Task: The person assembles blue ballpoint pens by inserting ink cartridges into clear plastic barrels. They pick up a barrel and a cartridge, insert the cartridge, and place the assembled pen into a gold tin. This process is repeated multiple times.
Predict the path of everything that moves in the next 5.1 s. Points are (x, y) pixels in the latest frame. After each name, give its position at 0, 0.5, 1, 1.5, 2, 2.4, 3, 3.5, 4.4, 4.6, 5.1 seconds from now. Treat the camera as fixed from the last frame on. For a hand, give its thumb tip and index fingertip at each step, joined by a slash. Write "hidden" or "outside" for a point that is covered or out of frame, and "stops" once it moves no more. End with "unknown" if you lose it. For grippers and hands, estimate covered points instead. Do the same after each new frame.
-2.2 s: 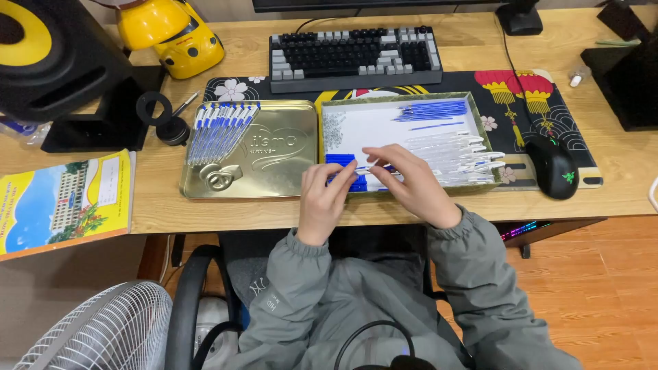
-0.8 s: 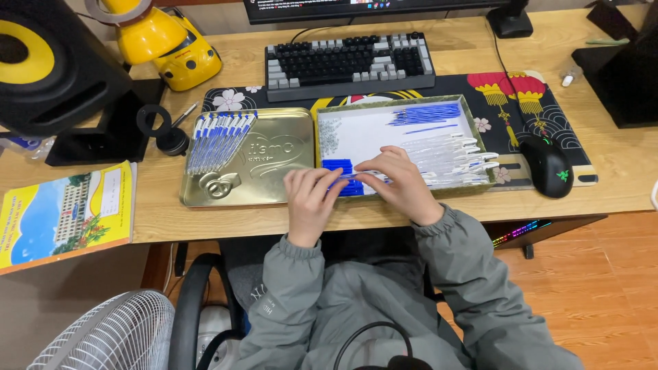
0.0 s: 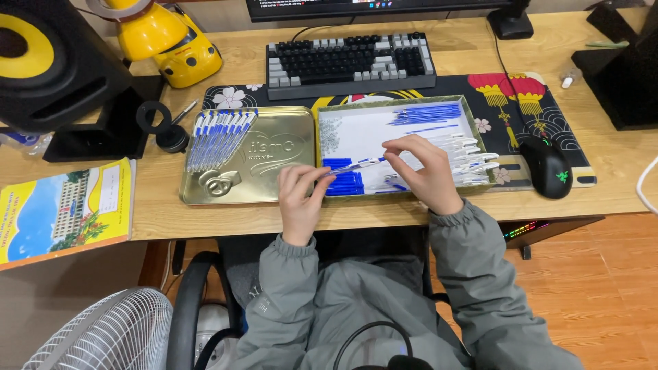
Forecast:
blue and white ballpoint pen: (356, 166) (364, 189) (357, 176) (359, 111) (353, 129) (357, 130) (355, 136) (359, 140) (257, 140) (249, 135) (251, 139)
left hand: (333, 175)/(330, 169) (339, 194)/(335, 188) (350, 190)/(342, 183) (345, 146)/(342, 132) (346, 158)/(340, 142) (368, 175)/(358, 149) (365, 179)/(355, 155) (366, 180)/(357, 157) (254, 158)/(258, 152) (248, 152)/(249, 143) (339, 155)/(346, 145)
right hand: (386, 156)/(382, 148) (396, 185)/(394, 178) (396, 146)/(379, 150) (390, 64)/(357, 83) (350, 127)/(341, 126) (347, 124)/(358, 153) (349, 136)/(350, 90) (349, 133)/(350, 88) (390, 114)/(392, 78) (390, 115)/(389, 82) (395, 168)/(399, 168)

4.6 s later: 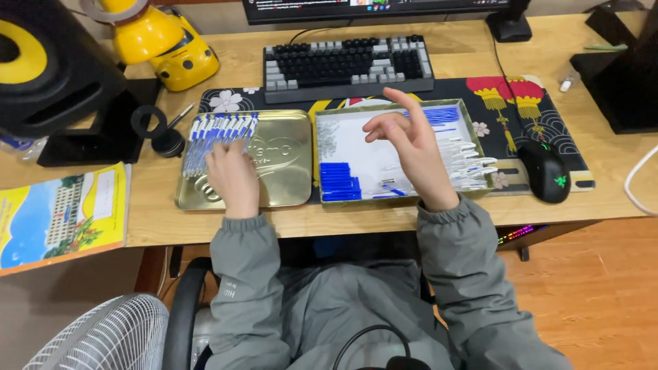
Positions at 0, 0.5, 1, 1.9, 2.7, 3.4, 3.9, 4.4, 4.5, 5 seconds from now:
clear pen barrel with white clip: hidden hidden (387, 152) (356, 151) (323, 128) (324, 127) (356, 140) (358, 146) (361, 145) (354, 144)
left hand: (246, 157)/(246, 149) (337, 162)/(344, 152) (332, 160)/(343, 160) (317, 163)/(337, 151) (323, 158)/(320, 148) (326, 160)/(323, 149) (349, 170)/(349, 161) stops
right hand: (388, 123)/(387, 89) (394, 174)/(398, 174) (388, 159)/(385, 151) (345, 157)/(341, 154) (347, 133)/(345, 132) (347, 133)/(346, 129) (373, 110)/(366, 97) (381, 117)/(378, 108) (375, 121)/(372, 112) (378, 117)/(364, 96)

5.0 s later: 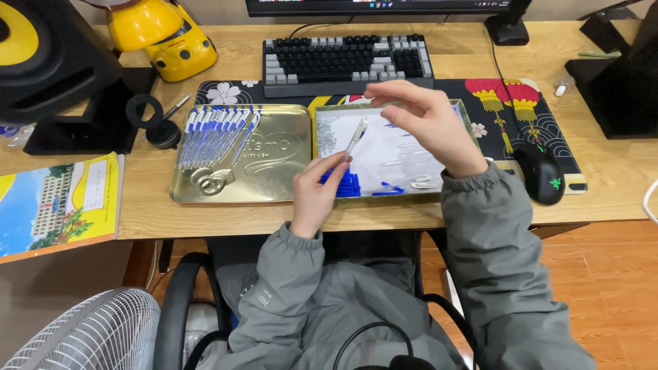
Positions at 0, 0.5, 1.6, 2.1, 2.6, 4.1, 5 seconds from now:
clear pen barrel with white clip: (355, 139) (352, 135) (357, 140) (364, 153) (355, 137) (361, 138) (361, 140)
blue ink cartridge: hidden hidden (429, 137) (416, 114) (417, 74) (376, 53) (374, 54)
left hand: (347, 165)/(347, 154) (347, 167)/(346, 154) (351, 167)/(353, 157) (357, 180)/(359, 168) (357, 178)/(355, 166) (362, 186)/(359, 169) (360, 184)/(358, 170)
right hand: (382, 111)/(369, 89) (428, 129)/(429, 129) (431, 139)/(430, 137) (419, 118)/(410, 106) (411, 81)/(405, 75) (374, 50)/(369, 45) (368, 66)/(366, 60)

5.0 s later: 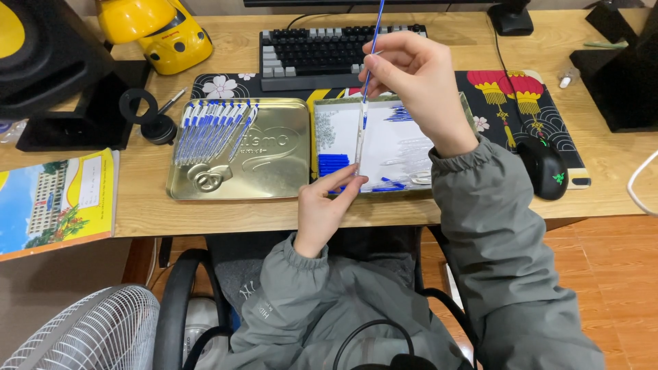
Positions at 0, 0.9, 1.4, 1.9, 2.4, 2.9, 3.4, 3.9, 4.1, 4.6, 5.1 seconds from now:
clear pen barrel with white clip: (361, 136) (354, 135) (354, 135) (353, 135) (351, 136) (352, 136) (357, 136) (356, 136) (357, 136) (373, 143) (352, 131)
blue pen plunger: hidden hidden hidden hidden (386, 127) (372, 116) (392, 83) (371, 101) (369, 101) (400, 119) (358, 85)
left hand: (360, 182)/(358, 167) (357, 178)/(353, 164) (357, 179)/(353, 162) (357, 178)/(353, 161) (357, 176)/(351, 162) (357, 177)/(351, 162) (358, 179)/(353, 165) (353, 177)/(348, 161) (353, 176)/(347, 159) (352, 174)/(351, 158) (348, 174)/(345, 158)
right hand: (367, 59)/(366, 53) (366, 172)/(368, 165) (354, 174)/(354, 167) (353, 170)/(352, 166) (387, 127)/(384, 116) (374, 121)/(365, 117) (383, 89)/(381, 85) (380, 91)/(377, 103) (376, 97)/(375, 107) (392, 112)/(398, 122) (369, 65)/(358, 72)

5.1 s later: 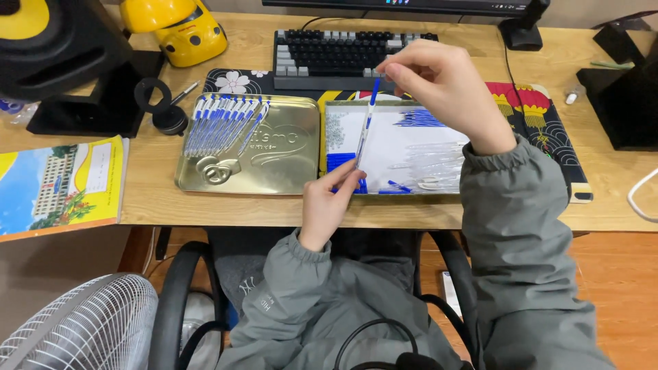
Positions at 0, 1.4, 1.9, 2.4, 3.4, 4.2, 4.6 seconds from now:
clear pen barrel with white clip: (365, 132) (359, 132) (354, 128) (354, 132) (354, 133) (262, 122) (263, 126)
left hand: (357, 175)/(355, 159) (361, 170)/(357, 155) (354, 174)/(350, 156) (356, 175)/(353, 161) (351, 177)/(349, 163) (272, 139)/(269, 142) (321, 152)/(319, 154)
right hand: (389, 68)/(377, 74) (422, 338)/(404, 349) unknown

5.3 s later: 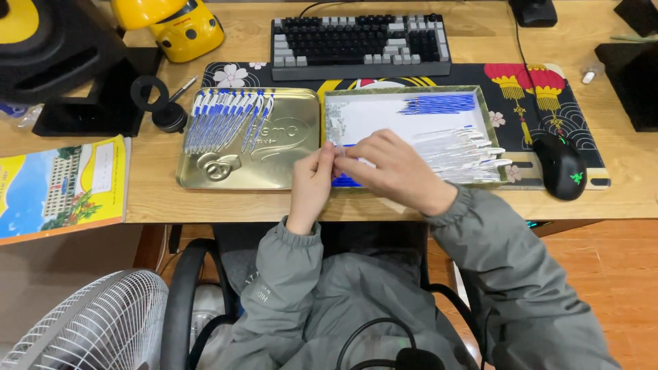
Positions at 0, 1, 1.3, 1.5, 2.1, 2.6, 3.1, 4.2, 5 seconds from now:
clear pen barrel with white clip: (355, 158) (314, 123) (314, 124) (316, 124) (319, 124) (317, 130) (323, 131) (277, 230) (208, 306)
left hand: (330, 143)/(348, 161) (320, 149)/(322, 139) (322, 149)/(324, 140) (322, 148)/(324, 140) (319, 148)/(324, 141) (316, 148)/(324, 147) (319, 148)/(328, 148) (279, 238)/(281, 230) (201, 307)/(208, 302)
right hand: (348, 164)/(340, 160) outside outside outside (556, 262)/(500, 267) (352, 130)/(349, 128) (346, 126)/(337, 119) (459, 223)/(454, 218) (497, 275)/(497, 276)

